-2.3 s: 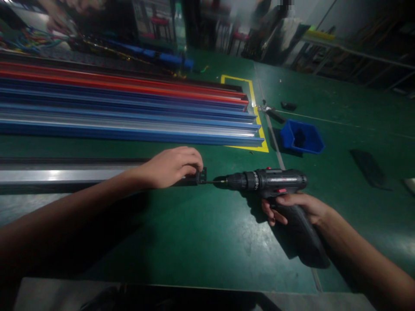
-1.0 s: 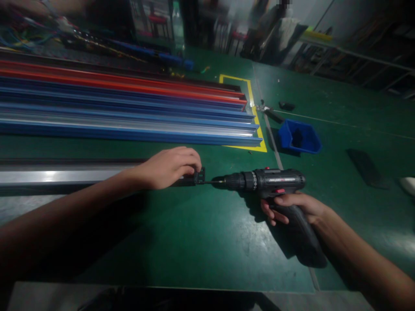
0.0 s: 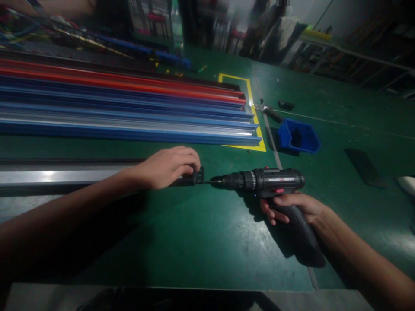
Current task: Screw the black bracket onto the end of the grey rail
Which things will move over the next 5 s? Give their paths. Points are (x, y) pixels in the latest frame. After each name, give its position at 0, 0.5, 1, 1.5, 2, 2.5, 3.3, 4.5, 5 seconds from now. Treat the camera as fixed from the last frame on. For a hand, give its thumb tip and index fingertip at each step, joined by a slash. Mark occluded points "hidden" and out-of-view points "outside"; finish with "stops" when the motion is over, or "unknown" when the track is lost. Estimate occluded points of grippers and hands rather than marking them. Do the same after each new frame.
left hand: (193, 169)/(196, 173) (193, 169)/(196, 173) (193, 169)/(195, 174) (193, 169)/(196, 173) (193, 169)/(198, 173) (195, 159)/(199, 157) (197, 168)/(199, 170) (197, 168)/(194, 179) (196, 168)/(194, 179)

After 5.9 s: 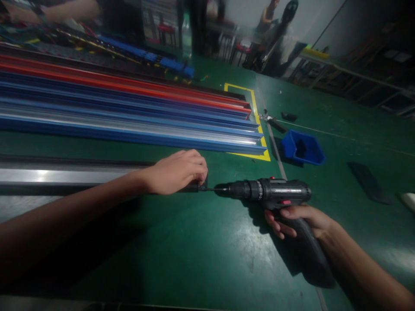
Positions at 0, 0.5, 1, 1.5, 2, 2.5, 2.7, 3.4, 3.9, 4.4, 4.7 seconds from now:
black cordless drill: (283, 202) (282, 202) (283, 203) (283, 202) (283, 203) (306, 206) (344, 196) (345, 184) (345, 183) (331, 189) (318, 197)
left hand: (200, 174)/(199, 185) (201, 174)/(199, 185) (202, 174)/(200, 185) (204, 174)/(200, 185) (206, 174)/(206, 180) (211, 168)/(210, 167) (229, 158)/(227, 160) (253, 157)/(253, 160) (251, 159)/(251, 162) (245, 157)/(248, 155) (218, 162)/(223, 153)
right hand: (282, 213)/(271, 220) (283, 213)/(270, 219) (282, 213)/(272, 221) (282, 213)/(272, 221) (284, 213)/(267, 220) (307, 219)/(282, 216) (345, 210)/(315, 199) (345, 198)/(324, 183) (342, 198)/(322, 183) (328, 203)/(310, 191) (316, 214)/(294, 204)

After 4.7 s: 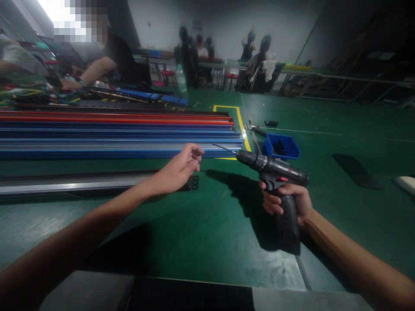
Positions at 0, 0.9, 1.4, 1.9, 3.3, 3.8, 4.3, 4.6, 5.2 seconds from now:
black cordless drill: (279, 178) (267, 192) (266, 192) (267, 193) (268, 184) (263, 171) (257, 170) stops
left hand: (199, 160)/(203, 154) (181, 170)/(183, 164) (183, 169)/(178, 165) (184, 171)/(180, 167) (190, 187)/(187, 165) (192, 189)/(192, 170) stops
right hand: (279, 191)/(263, 187) (268, 205)/(251, 205) (268, 206)/(251, 205) (270, 207)/(251, 205) (269, 194)/(254, 194) (262, 178)/(251, 181) stops

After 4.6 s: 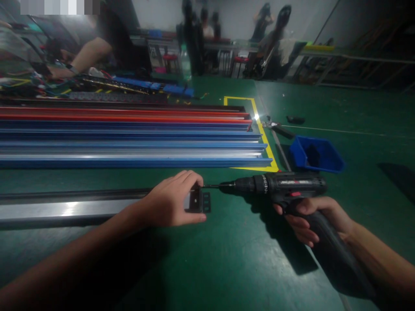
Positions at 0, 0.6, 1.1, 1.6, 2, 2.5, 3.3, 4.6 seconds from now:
right hand: (298, 208)/(281, 210) (298, 211)/(281, 212) (297, 211)/(280, 212) (297, 210)/(277, 210) (295, 206)/(277, 211) (292, 206)/(271, 212) (293, 206)/(271, 212) (293, 208)/(279, 215)

